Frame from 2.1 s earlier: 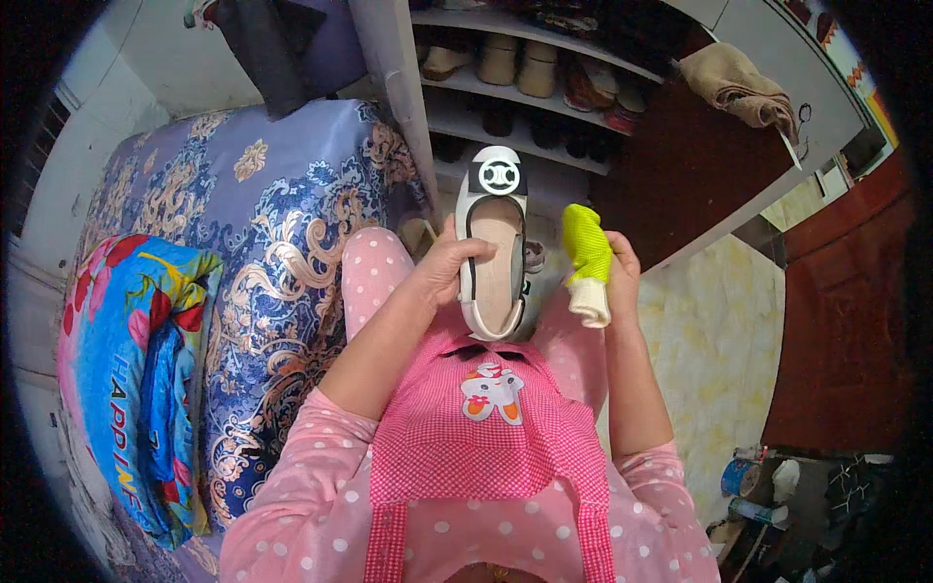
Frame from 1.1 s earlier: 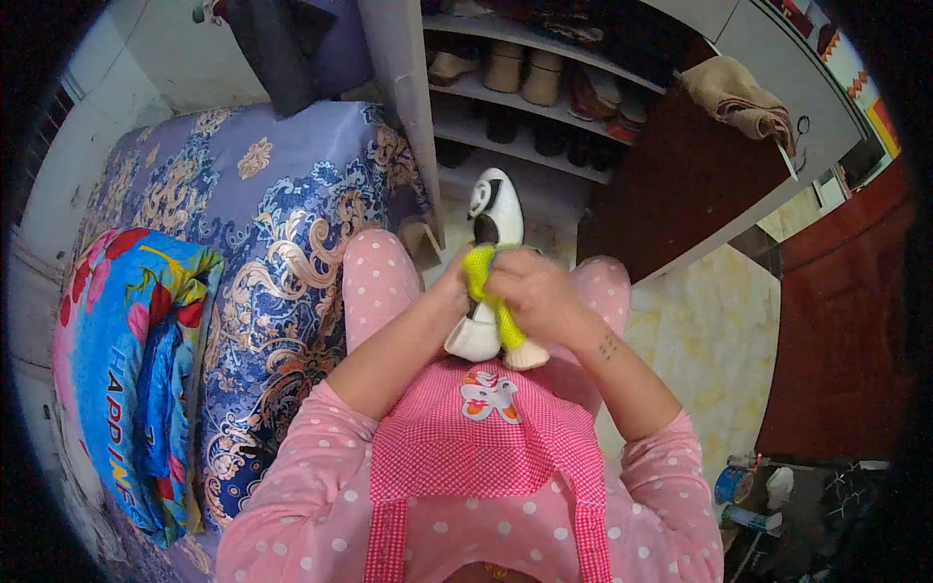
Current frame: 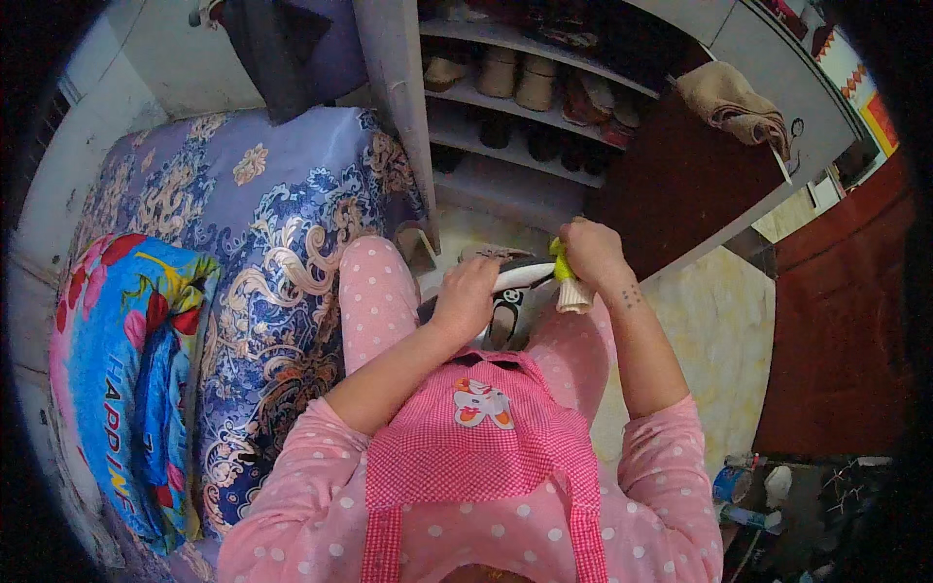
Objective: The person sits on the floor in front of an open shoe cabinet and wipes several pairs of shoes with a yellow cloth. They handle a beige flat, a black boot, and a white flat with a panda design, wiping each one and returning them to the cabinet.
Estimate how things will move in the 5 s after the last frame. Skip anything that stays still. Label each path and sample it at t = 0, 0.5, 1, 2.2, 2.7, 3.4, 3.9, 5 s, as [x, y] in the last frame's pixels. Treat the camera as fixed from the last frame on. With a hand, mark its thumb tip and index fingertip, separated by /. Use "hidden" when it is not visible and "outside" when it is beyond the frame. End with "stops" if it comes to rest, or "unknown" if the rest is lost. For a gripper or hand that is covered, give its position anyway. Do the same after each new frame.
white flat shoe with black trim and round buckle: [499, 281] [481, 243] [499, 211] [418, 108] [419, 106] [419, 106] hidden hidden
white flat shoe with black trim and round buckle: [503, 319] [503, 319] hidden hidden hidden [501, 310] [480, 216] [467, 222]
yellow cleaning cloth mitt: [567, 273] [538, 360] [512, 332] hidden [504, 250] [467, 195] [461, 220] [557, 310]
left hand: [487, 286]/[496, 260] [479, 243]/[482, 232] [489, 226]/[492, 222] [512, 265]/[514, 269] [499, 248]/[493, 245] [466, 193]/[472, 186] [455, 206]/[459, 192] [496, 223]/[502, 224]
right hand: [570, 246]/[568, 242] [513, 316]/[512, 291] [487, 295]/[506, 253] [402, 131]/[417, 119] [460, 177]/[455, 173] [483, 372]/[492, 372] [494, 280]/[509, 276] [557, 314]/[563, 296]

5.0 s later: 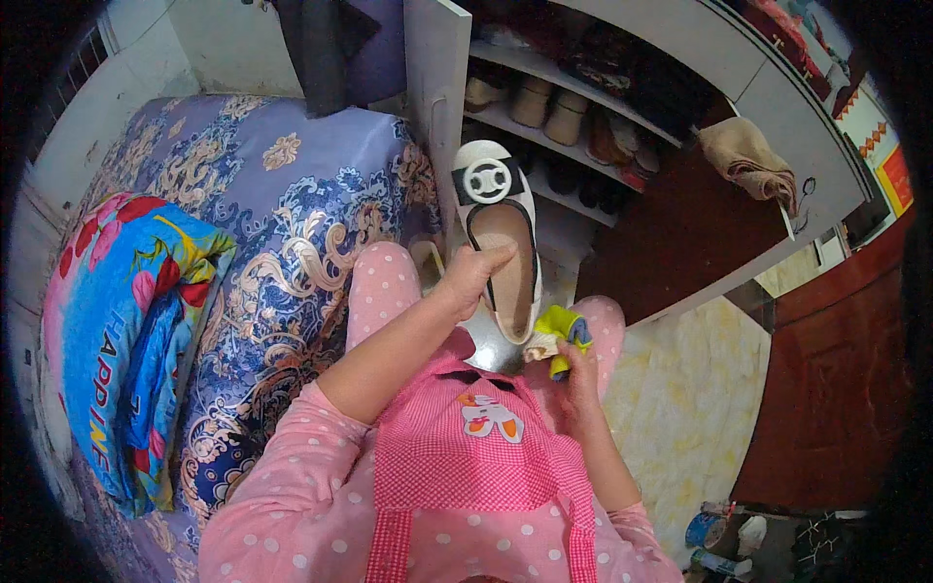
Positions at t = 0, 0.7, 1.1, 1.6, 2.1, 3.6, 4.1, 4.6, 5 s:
white flat shoe with black trim and round buckle: [499, 240] [526, 279] [526, 287] [525, 296] [537, 285] [498, 248] [489, 258] [520, 280] [518, 308]
yellow cleaning cloth mitt: [557, 338] [552, 281] [554, 268] [540, 280] [555, 267] [590, 296] [504, 333] [532, 286] [522, 254]
left hand: [512, 247]/[516, 249] [511, 251]/[535, 255] [515, 259]/[517, 259] [529, 279]/[515, 250] [535, 276]/[512, 243] [489, 235]/[511, 242] [486, 241]/[520, 257] [539, 301]/[521, 247] [534, 317]/[524, 265]
right hand: [557, 342]/[564, 325] [542, 311]/[552, 282] [547, 297]/[563, 275] [538, 292]/[543, 279] [535, 285]/[541, 255] [585, 307]/[582, 284] [502, 342]/[504, 324] [543, 318]/[544, 282] [530, 283]/[532, 253]

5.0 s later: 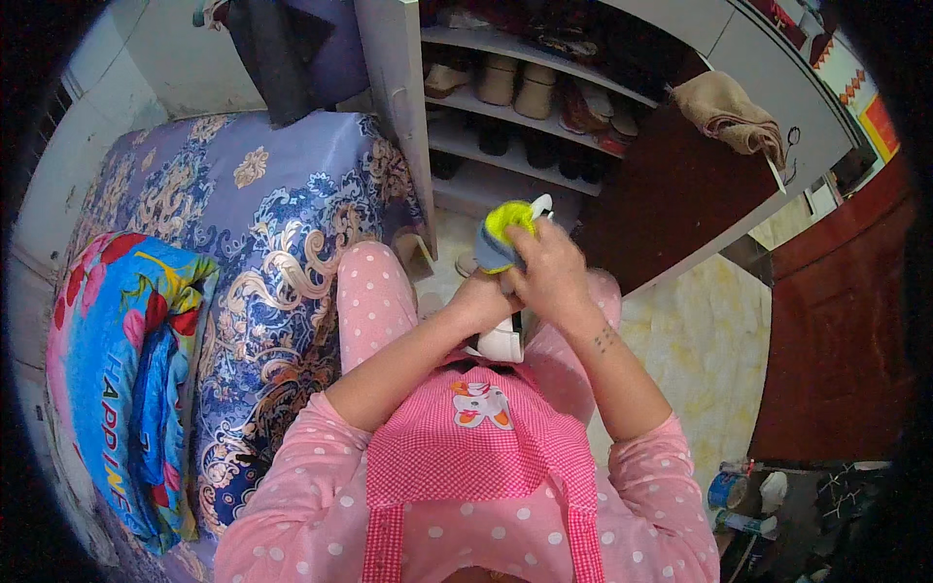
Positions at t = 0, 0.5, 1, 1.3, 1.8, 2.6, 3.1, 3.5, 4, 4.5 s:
white flat shoe with black trim and round buckle: [509, 291] [506, 270] [492, 273] [488, 269] [497, 265] [482, 249] [500, 193] [452, 145] [442, 139] [445, 134]
yellow cleaning cloth mitt: [504, 238] [496, 255] [571, 266] [532, 290] [533, 274] [513, 256] [469, 258] [476, 248] [482, 256] [484, 250]
left hand: [526, 299]/[510, 247] [479, 232]/[517, 247] [468, 237]/[514, 249] [485, 249]/[514, 253] [492, 253]/[510, 258] [473, 232]/[497, 246] [467, 227]/[469, 238] [457, 230]/[459, 234] [471, 240]/[468, 245] [471, 236]/[462, 241]
right hand: [517, 266]/[515, 234] [510, 283]/[504, 255] [575, 297]/[569, 266] [522, 313]/[523, 290] [541, 284]/[551, 273] [494, 345]/[495, 309] [508, 262]/[515, 247] [457, 184]/[459, 170] [437, 146]/[444, 137] [473, 162]/[478, 150]

